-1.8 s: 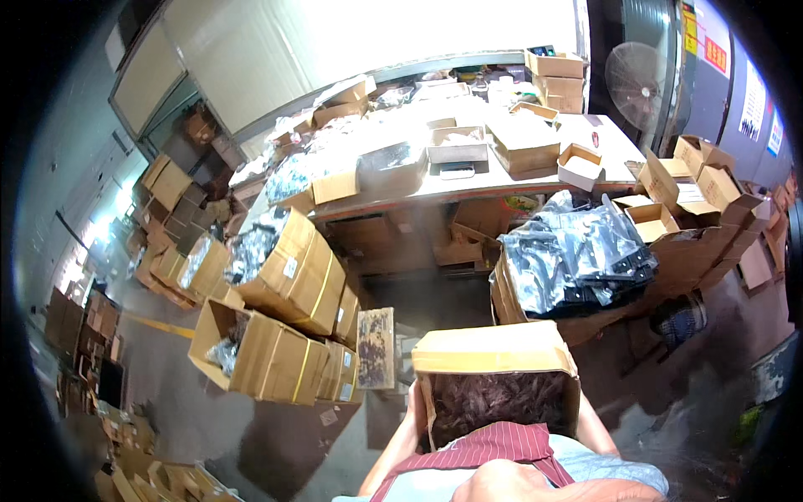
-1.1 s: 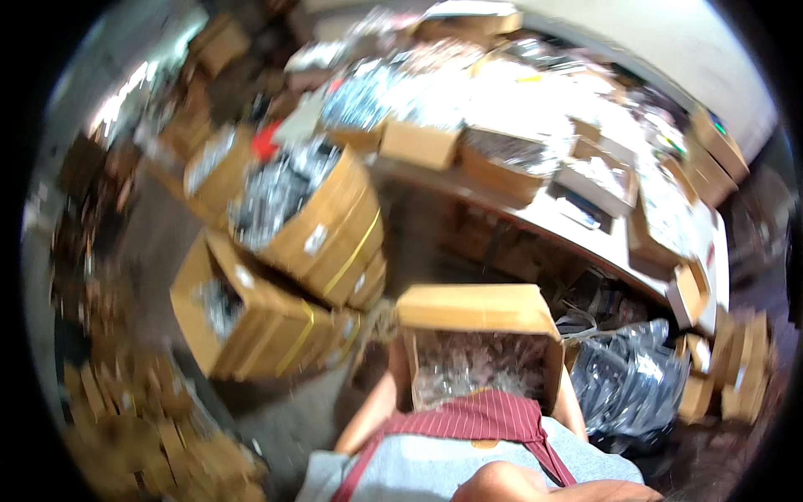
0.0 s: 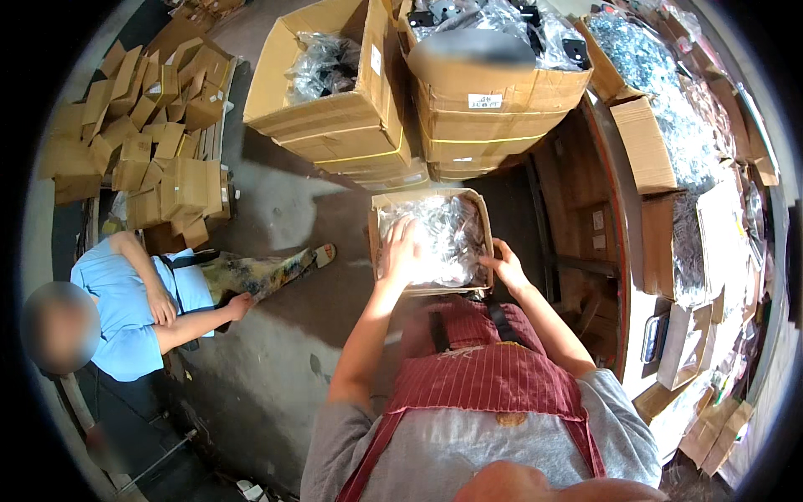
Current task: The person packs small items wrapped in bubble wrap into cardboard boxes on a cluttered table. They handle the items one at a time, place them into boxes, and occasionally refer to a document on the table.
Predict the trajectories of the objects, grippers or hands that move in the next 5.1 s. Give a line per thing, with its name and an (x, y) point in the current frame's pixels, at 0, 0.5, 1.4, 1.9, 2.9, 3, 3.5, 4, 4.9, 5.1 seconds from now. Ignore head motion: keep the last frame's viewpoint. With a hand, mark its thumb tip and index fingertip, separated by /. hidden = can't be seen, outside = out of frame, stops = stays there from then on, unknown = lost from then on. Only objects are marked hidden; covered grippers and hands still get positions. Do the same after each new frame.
small clear zip bag of parts: hidden hidden (465, 246) (545, 267) (583, 288) (594, 292) (622, 324) (668, 325) (698, 256) (702, 241)
left hand: (418, 243)/(415, 218) (451, 270)/(449, 267) (442, 227)/(441, 237) (548, 251)/(563, 263) (583, 301)/(599, 269) (612, 354)/(639, 317) (647, 500)/outside (621, 481)/(622, 501) (465, 255)/(467, 244) (469, 264)/(473, 254)
right hand: (481, 260)/(487, 242) (493, 311)/(494, 304) (502, 269)/(498, 266) (573, 301)/(584, 298) (608, 317)/(608, 308) (618, 322)/(618, 314) (636, 356)/(639, 349) (672, 360)/(679, 353) (718, 265)/(721, 248) (717, 266)/(722, 254)

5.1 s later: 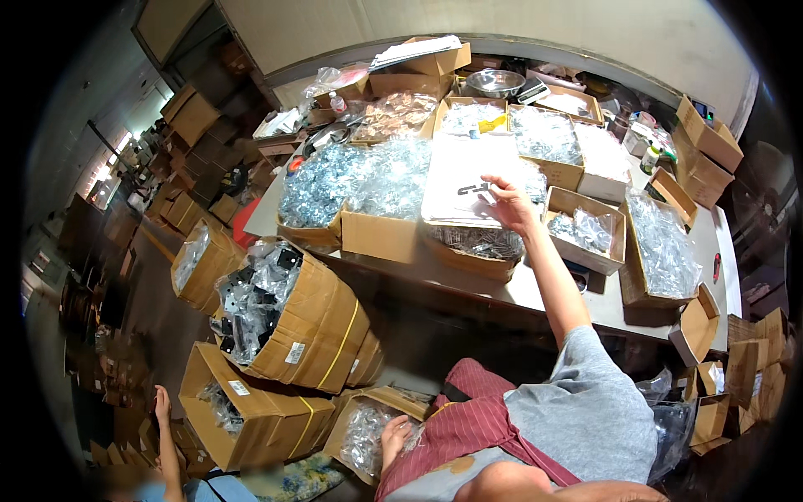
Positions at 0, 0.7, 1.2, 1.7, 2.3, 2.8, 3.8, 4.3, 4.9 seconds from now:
small clear zip bag of parts: (474, 192) (524, 171) (595, 172) (600, 193) (592, 228) (592, 228) (592, 228) (592, 228) hidden
left hand: (407, 426)/(405, 417) (413, 430)/(411, 426) (413, 429)/(412, 426) (414, 420)/(413, 419) (417, 430)/(415, 430) (404, 450)/(404, 449) (389, 470)/(382, 477) (390, 466)/(385, 471) (395, 471)/(390, 471)
right hand: (490, 189)/(482, 177) (536, 179)/(538, 170) (607, 182)/(613, 169) (619, 204)/(625, 195) (561, 281)/(561, 274) (461, 363)/(453, 360) (422, 412)/(431, 407) stops

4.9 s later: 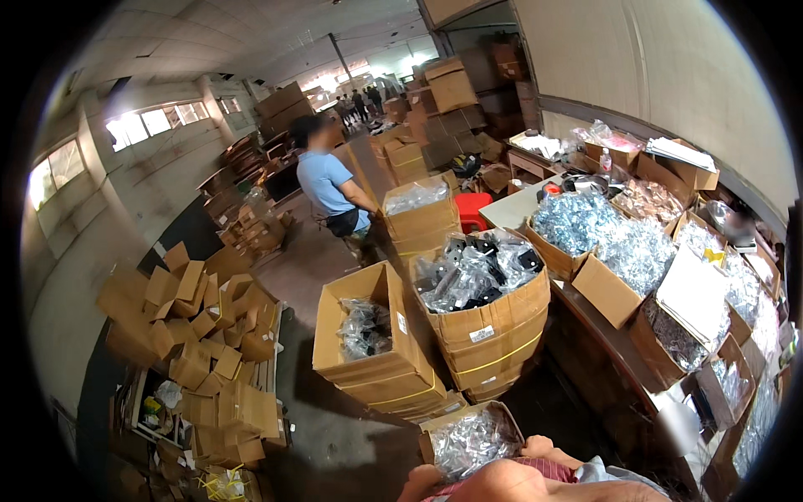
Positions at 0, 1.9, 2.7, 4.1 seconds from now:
open cardboard box of small zip bags: (470, 439) (508, 394) (619, 294) (507, 194)
left hand: (441, 480)/(436, 477) (422, 433)/(424, 419) (540, 325)/(539, 325) (472, 205)/(471, 206)
right hand: (520, 450)/(526, 449) (582, 395)/(604, 392) (683, 304)/(696, 300) (541, 173)/(542, 174)

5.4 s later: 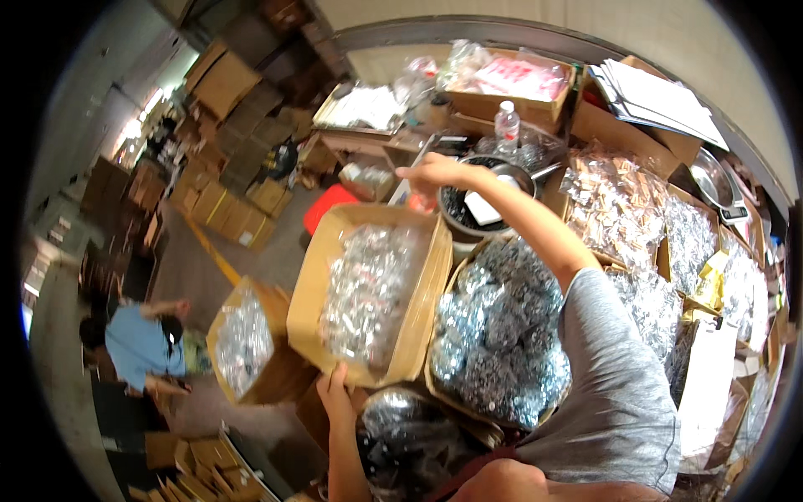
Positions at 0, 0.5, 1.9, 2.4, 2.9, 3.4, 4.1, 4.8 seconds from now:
open cardboard box of small zip bags: (369, 294) (382, 285) (364, 426) (521, 434) (639, 411) stops
orange and blue tape dispenser: (419, 201) (419, 190) (772, 314) hidden hidden (757, 406) hidden hidden
left hand: (342, 366)/(348, 369) (339, 357)/(347, 358) (348, 335)/(358, 344) (393, 300)/(393, 297) (550, 324)/(539, 318) (575, 393)/(579, 380) (634, 405)/(619, 393) (641, 418)/(630, 402)
right hand: (399, 173)/(418, 196) (400, 222)/(404, 217) (771, 328)/(784, 306) unknown

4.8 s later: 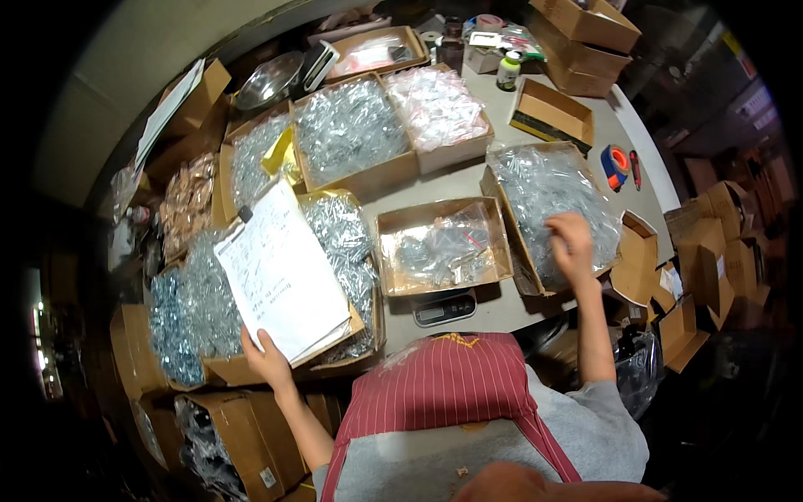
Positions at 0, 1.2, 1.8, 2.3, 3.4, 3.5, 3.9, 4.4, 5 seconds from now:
clipboard with white papers: (282, 276) (293, 271) (290, 273) (291, 263) (295, 249) (294, 253) (288, 261) (283, 264) (280, 267)
left hand: (259, 331)/(246, 325) (252, 287)/(251, 280) (265, 313)/(248, 295) (252, 307)/(245, 292) (254, 291)/(249, 285) (250, 297)/(246, 292) (250, 310)/(243, 298) (257, 310)/(250, 299) (267, 308)/(253, 297)
right hand: (557, 237)/(552, 226) (524, 243)/(528, 218) (521, 243)/(528, 216) (515, 241)/(520, 215) (511, 242)/(514, 213) (513, 243)/(516, 213) (514, 241)/(522, 216) (519, 245)/(526, 216) (527, 241)/(533, 211)

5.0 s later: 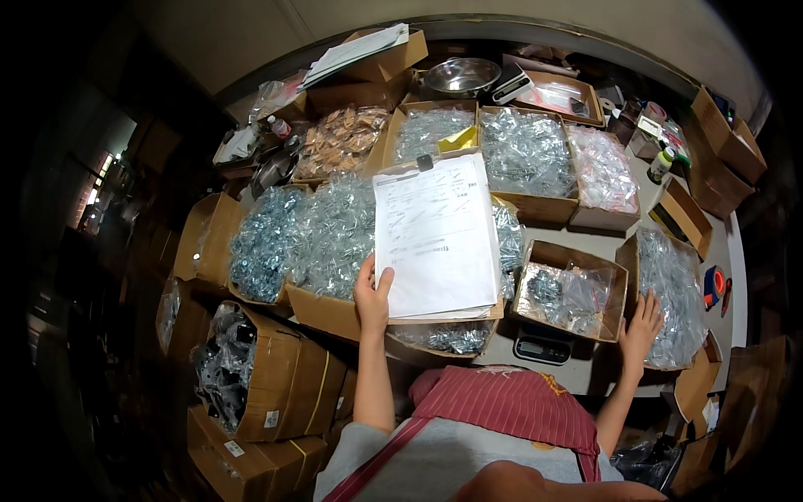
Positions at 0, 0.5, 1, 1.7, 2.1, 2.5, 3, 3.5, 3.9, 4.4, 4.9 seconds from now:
clipboard with white papers: (437, 238) (438, 236) (437, 237) (436, 237) (437, 236) (436, 236) (436, 237) (435, 237) (457, 278) stops
left hand: (390, 269)/(378, 253) (390, 270)/(380, 253) (389, 270)/(379, 254) (388, 270)/(377, 254) (387, 271)/(378, 254) (388, 270)/(377, 254) (388, 271)/(377, 255) (385, 270)/(374, 253) (401, 311)/(397, 288) (399, 240)/(403, 227) (427, 226)/(437, 219)

